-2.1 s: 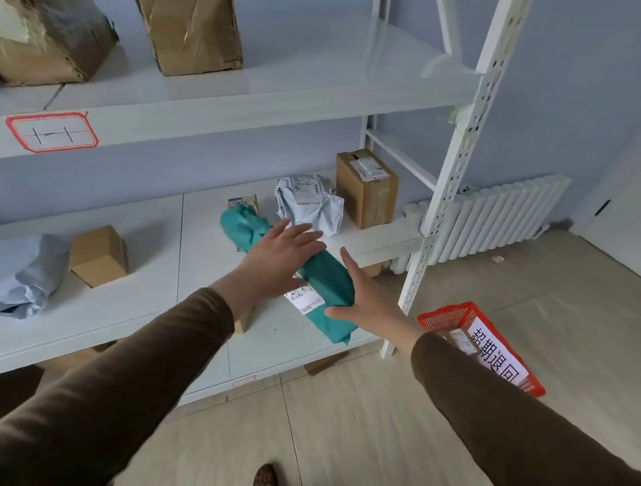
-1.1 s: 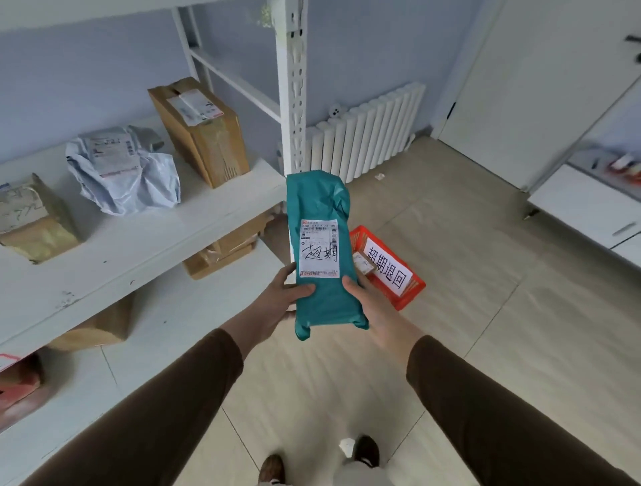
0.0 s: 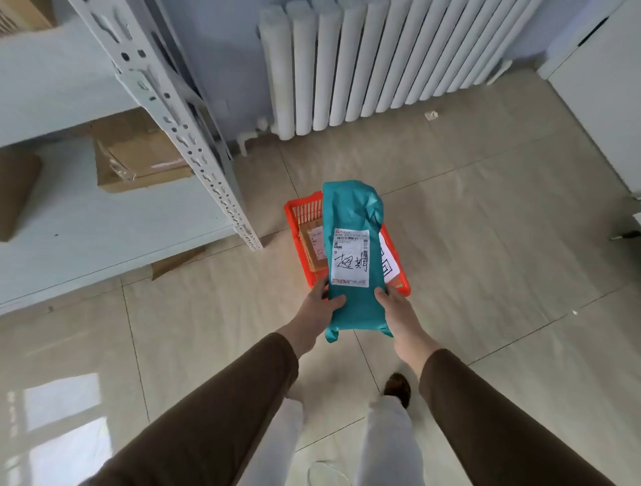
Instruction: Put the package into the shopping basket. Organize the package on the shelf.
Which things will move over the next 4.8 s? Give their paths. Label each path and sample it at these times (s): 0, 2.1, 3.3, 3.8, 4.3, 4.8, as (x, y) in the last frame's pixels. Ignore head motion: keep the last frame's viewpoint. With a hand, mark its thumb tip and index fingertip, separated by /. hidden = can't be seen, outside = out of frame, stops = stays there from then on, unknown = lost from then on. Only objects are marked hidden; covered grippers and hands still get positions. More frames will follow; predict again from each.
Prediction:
long teal mailer bag: (355, 258) (330, 272) (327, 259) stops
left hand: (343, 296)/(336, 275) (337, 291)/(328, 292) outside unknown
right hand: (377, 288)/(372, 282) (344, 284)/(344, 284) outside unknown

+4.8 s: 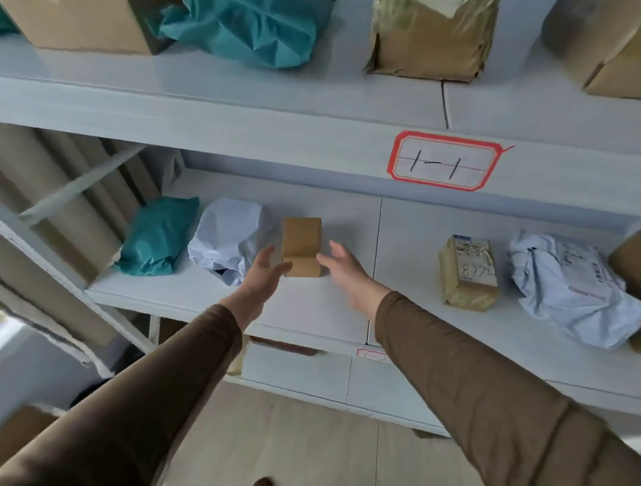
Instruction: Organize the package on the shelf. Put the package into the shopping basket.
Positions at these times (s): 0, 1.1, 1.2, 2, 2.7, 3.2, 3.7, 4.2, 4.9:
small brown cardboard box: (301, 246) (380, 310) (393, 331) (398, 364) (372, 332) (358, 313) (380, 371) (502, 368) outside
left hand: (292, 264)/(274, 247) (341, 323)/(350, 301) (363, 354)/(370, 325) (361, 452)/(368, 341) (356, 332)/(393, 340) (314, 303)/(360, 315) (358, 317)/(370, 294) (495, 368)/(489, 345) outside
right hand: (317, 254)/(331, 242) (419, 331)/(386, 329) (436, 363)/(386, 353) (406, 472)/(422, 373) (344, 421)/(409, 343) (358, 388)/(384, 327) (408, 349)/(400, 330) (540, 399)/(540, 376) outside

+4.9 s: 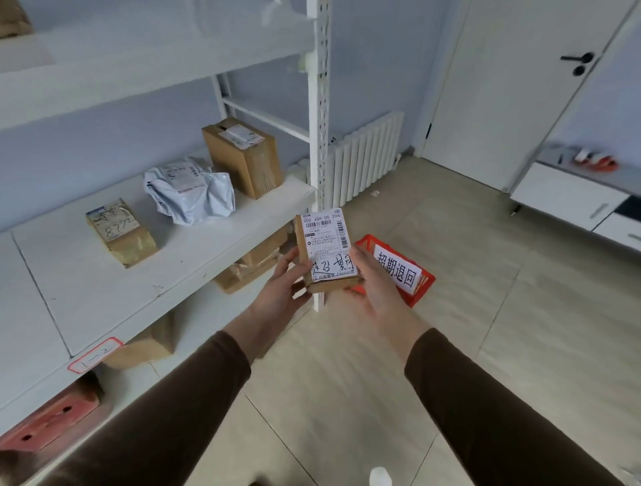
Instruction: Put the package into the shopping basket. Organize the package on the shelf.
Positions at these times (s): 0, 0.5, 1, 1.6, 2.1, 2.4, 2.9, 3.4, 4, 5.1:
small brown cardboard box: (327, 250) (392, 215) (441, 202) (437, 220) (423, 259) (409, 273) (397, 288) (397, 290) (422, 262) hidden
left hand: (315, 264)/(309, 247) (380, 223)/(375, 217) (432, 210)/(424, 212) (436, 229)/(428, 227) (423, 266)/(417, 268) (410, 281)/(406, 282) (400, 294)/(396, 295) (400, 295)/(398, 297) (405, 259)/(404, 258) (306, 290)/(284, 283)
right hand: (349, 251)/(342, 248) (406, 223)/(406, 218) (456, 206)/(453, 202) (447, 216)/(445, 221) (429, 254)/(425, 259) (414, 269)/(411, 272) (406, 286)/(401, 289) (403, 290)/(400, 292) (412, 250)/(404, 252) (309, 248)/(296, 252)

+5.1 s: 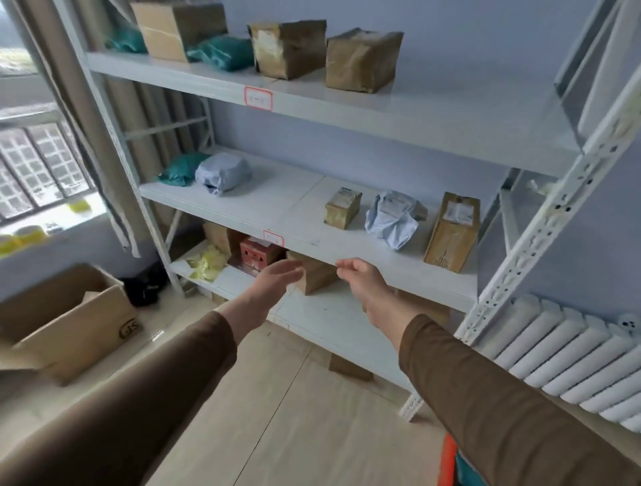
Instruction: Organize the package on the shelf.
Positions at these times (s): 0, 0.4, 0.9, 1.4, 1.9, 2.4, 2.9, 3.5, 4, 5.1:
light gray mailer bag: (222, 172) (222, 172) (222, 172) (222, 172) (216, 171) (211, 176) (183, 157) (187, 135) (161, 136) (192, 146)
left hand: (303, 277)/(305, 265) (213, 222)/(218, 217) (149, 176)/(154, 174) (159, 161)/(164, 160) (195, 163)/(194, 163) (197, 162)/(199, 173) (177, 151)/(188, 166) (173, 155)/(187, 139) (168, 138)/(170, 128) (197, 161)/(203, 167)
right hand: (341, 270)/(336, 265) (256, 222)/(252, 219) (193, 181)/(195, 177) (189, 165)/(198, 164) (216, 165)/(230, 171) (209, 163)/(217, 175) (181, 130)/(185, 142) (196, 129)/(210, 148) (194, 129)/(187, 139) (211, 161)/(230, 172)

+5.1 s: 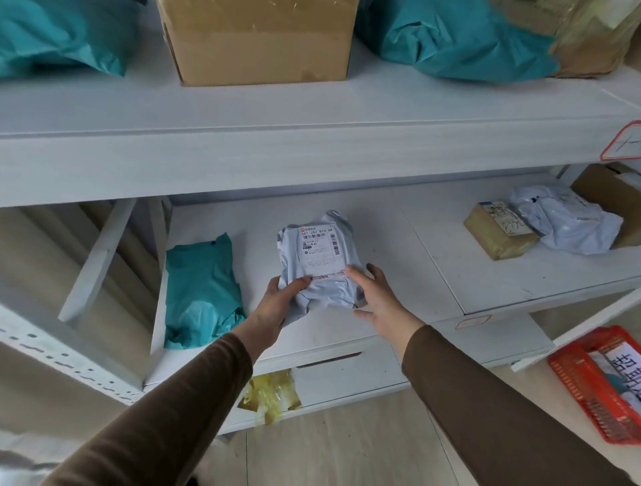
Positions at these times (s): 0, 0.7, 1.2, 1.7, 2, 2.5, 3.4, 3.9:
small teal mailer bag: (201, 293) (201, 293) (205, 290) (235, 287) (262, 277) (294, 271) (262, 283) (207, 287)
left hand: (310, 281)/(298, 280) (288, 269)/(273, 265) (189, 316)/(176, 316) (202, 289)/(215, 293) (239, 275)/(257, 277) (284, 274)/(268, 252) (214, 296)/(224, 298) (191, 323)/(183, 306)
right hand: (346, 268)/(362, 264) (341, 264)/(354, 250) (226, 311)/(236, 304) (258, 300)/(259, 284) (277, 291)/(278, 271) (340, 254)/(324, 258) (284, 308)/(289, 278) (240, 312)/(238, 300)

